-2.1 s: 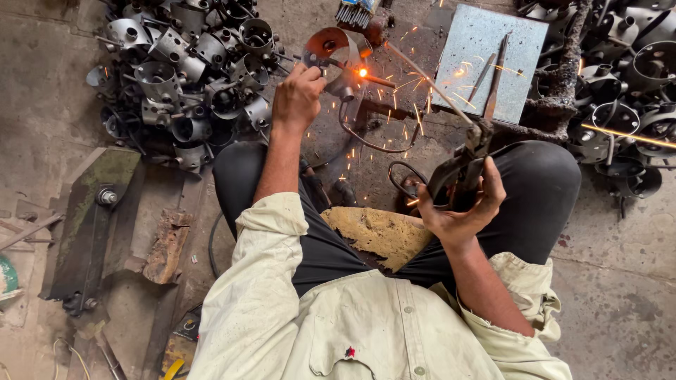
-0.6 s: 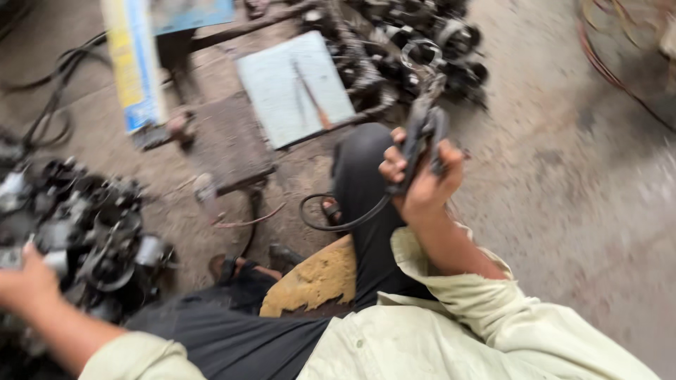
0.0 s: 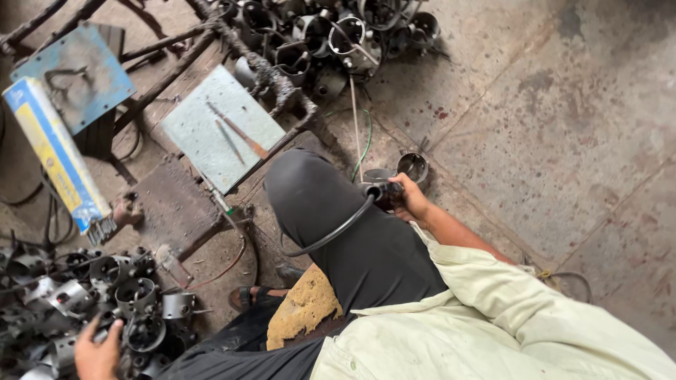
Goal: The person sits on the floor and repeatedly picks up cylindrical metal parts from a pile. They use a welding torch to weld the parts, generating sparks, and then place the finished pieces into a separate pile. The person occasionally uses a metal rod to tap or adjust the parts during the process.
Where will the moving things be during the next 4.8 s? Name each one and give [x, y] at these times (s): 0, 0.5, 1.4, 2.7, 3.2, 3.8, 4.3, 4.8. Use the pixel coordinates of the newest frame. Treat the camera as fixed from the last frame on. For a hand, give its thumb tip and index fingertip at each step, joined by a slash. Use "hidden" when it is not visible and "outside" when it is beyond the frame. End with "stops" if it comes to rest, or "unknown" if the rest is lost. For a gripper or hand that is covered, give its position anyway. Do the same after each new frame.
cylindrical metal part with pins: [413, 167] [413, 167] [418, 158] [92, 282] [113, 282] [106, 276] [106, 273] [112, 276]
rusty flat chisel: [238, 131] [238, 131] [238, 131] [238, 131] [228, 123] [132, 203] [134, 210] [136, 208]
left hand: [122, 309]/[104, 304] [146, 299]/[130, 289] [144, 303]/[129, 294] [71, 311]/[51, 300] [104, 298]/[37, 295] [122, 298]/[42, 288] [126, 296]/[50, 285] [128, 298]/[56, 288]
right hand: [391, 175]/[386, 196] [391, 163]/[381, 190] [418, 175]/[423, 176] [71, 289]/[83, 284] [197, 149]/[202, 130] [72, 255]/[55, 248] [70, 272]/[54, 272] [84, 265]/[60, 275]

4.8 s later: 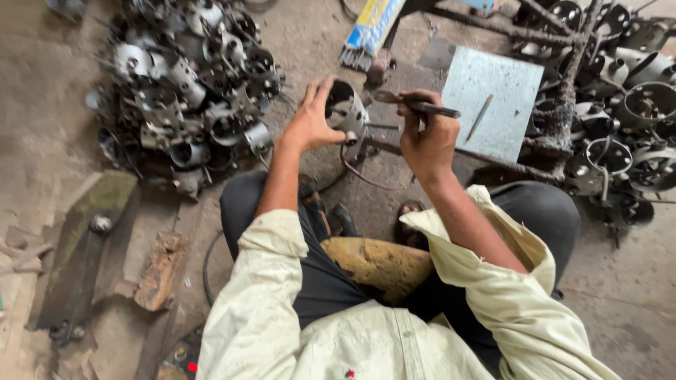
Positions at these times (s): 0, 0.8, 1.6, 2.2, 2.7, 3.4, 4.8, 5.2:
black welding electrode holder: hidden hidden [540, 255] [22, 48] hidden hidden [566, 291] [659, 272]
rusty flat chisel: [416, 103] [528, 72] [538, 70] [396, 114] [383, 126] [423, 92] [423, 101] [423, 101]
left hand: [344, 138]/[331, 74] [324, 132]/[347, 79] [314, 106]/[310, 110] [329, 94]/[311, 88] [341, 94]/[317, 82] [347, 103]/[322, 78] [334, 130]/[320, 70] [338, 127]/[318, 71]
right hand: [403, 113]/[395, 102] [508, 65]/[528, 60] [515, 59]/[537, 56] [388, 120]/[390, 112] [384, 134]/[377, 118] [422, 96]/[414, 86] [577, 260]/[564, 257] [658, 241]/[646, 206]

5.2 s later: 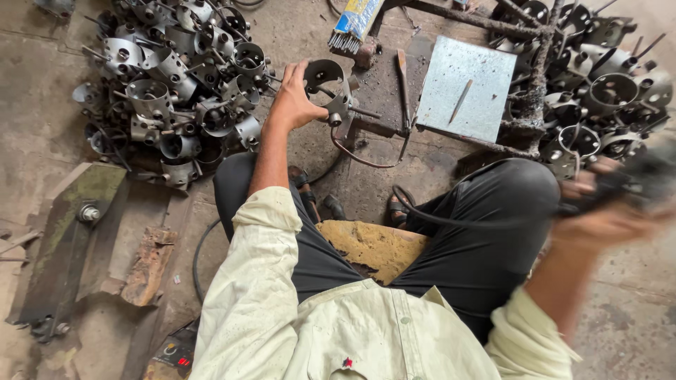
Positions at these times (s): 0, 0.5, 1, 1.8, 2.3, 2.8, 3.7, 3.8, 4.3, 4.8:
black welding electrode holder: [618, 185] [434, 184] [429, 183] [432, 181] [434, 178] [434, 176] [438, 176] [436, 174] [432, 172] [431, 171]
right hand: [628, 205]/[616, 174] [408, 203]/[457, 165] [406, 202]/[450, 164] [407, 202]/[450, 161] [411, 200]/[454, 159] [410, 198]/[452, 157] [411, 197]/[458, 159] [411, 197]/[455, 158] [407, 197]/[451, 155] [406, 198]/[449, 154]

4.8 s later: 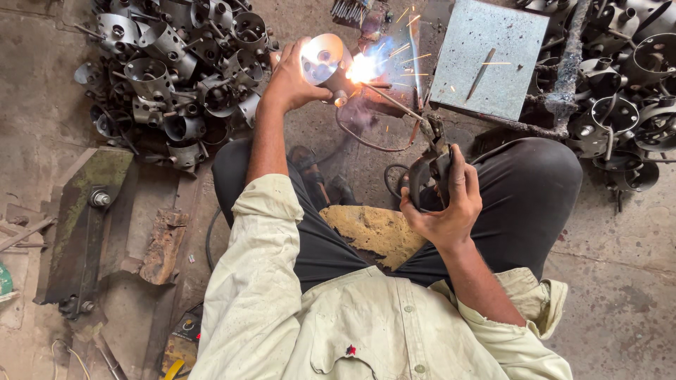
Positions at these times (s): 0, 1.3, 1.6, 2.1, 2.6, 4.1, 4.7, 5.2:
black welding electrode holder: [435, 164] [432, 167] [432, 167] [430, 166] [481, 161] [500, 167] [439, 176] [424, 178]
cylindrical metal part with pins: [326, 64] [329, 65] [329, 65] [328, 65] [331, 65] [332, 55] [332, 48] [335, 49]
left hand: [327, 98]/[304, 37] [328, 97]/[303, 38] [328, 97]/[304, 38] [330, 97]/[306, 39] [334, 94]/[305, 34] [312, 58]/[314, 57] [321, 77]/[321, 72] [323, 76]/[325, 73]
right hand: [410, 190]/[457, 144] [409, 190]/[457, 148] [408, 191]/[453, 147] [402, 191]/[450, 146] [437, 177]/[514, 147] [458, 186]/[536, 155] [413, 192]/[461, 161] [403, 194]/[444, 164]

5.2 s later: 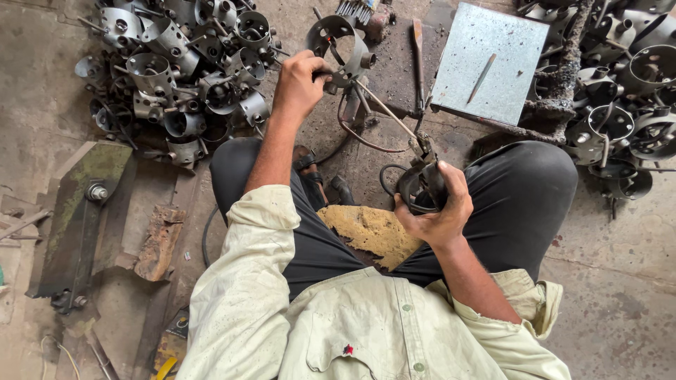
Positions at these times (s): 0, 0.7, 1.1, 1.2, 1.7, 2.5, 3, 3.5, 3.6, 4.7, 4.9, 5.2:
black welding electrode holder: [425, 177] [420, 176] [418, 173] [418, 173] [416, 171] [426, 181] [412, 184] [409, 182] [410, 181] [447, 181] [444, 192] [465, 188]
right hand: [403, 193]/[444, 163] [398, 191]/[439, 162] [395, 190]/[435, 160] [394, 190]/[434, 160] [392, 189]/[431, 158] [399, 193]/[446, 173] [389, 197]/[429, 173] [387, 197]/[426, 171] [387, 197]/[426, 172] [412, 191]/[470, 177] [409, 196]/[468, 184] [426, 197]/[490, 194]

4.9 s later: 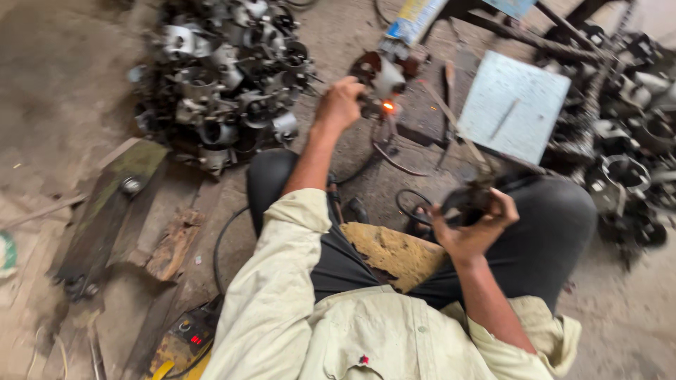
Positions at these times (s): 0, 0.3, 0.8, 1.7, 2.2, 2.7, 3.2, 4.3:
black welding electrode holder: [470, 203] [491, 199] [503, 199] [536, 210] [607, 277] [536, 290] [502, 274] hidden
cylindrical metal part with pins: hidden hidden hidden hidden hidden hidden [521, 291] [411, 75]
left hand: [357, 101]/[361, 95] [356, 104]/[363, 103] [351, 110]/[359, 104] [245, 68]/[221, 45] [320, 37]/[325, 5] [338, 71]/[346, 60] [352, 99]/[359, 88] [330, 60]/[333, 52]
right hand: [435, 206]/[493, 196] [452, 206]/[514, 207] [462, 201]/[528, 205] [530, 215]/[559, 204] [637, 292]/[607, 261] [567, 291]/[532, 282] [507, 294]/[518, 291] [422, 104]/[415, 94]

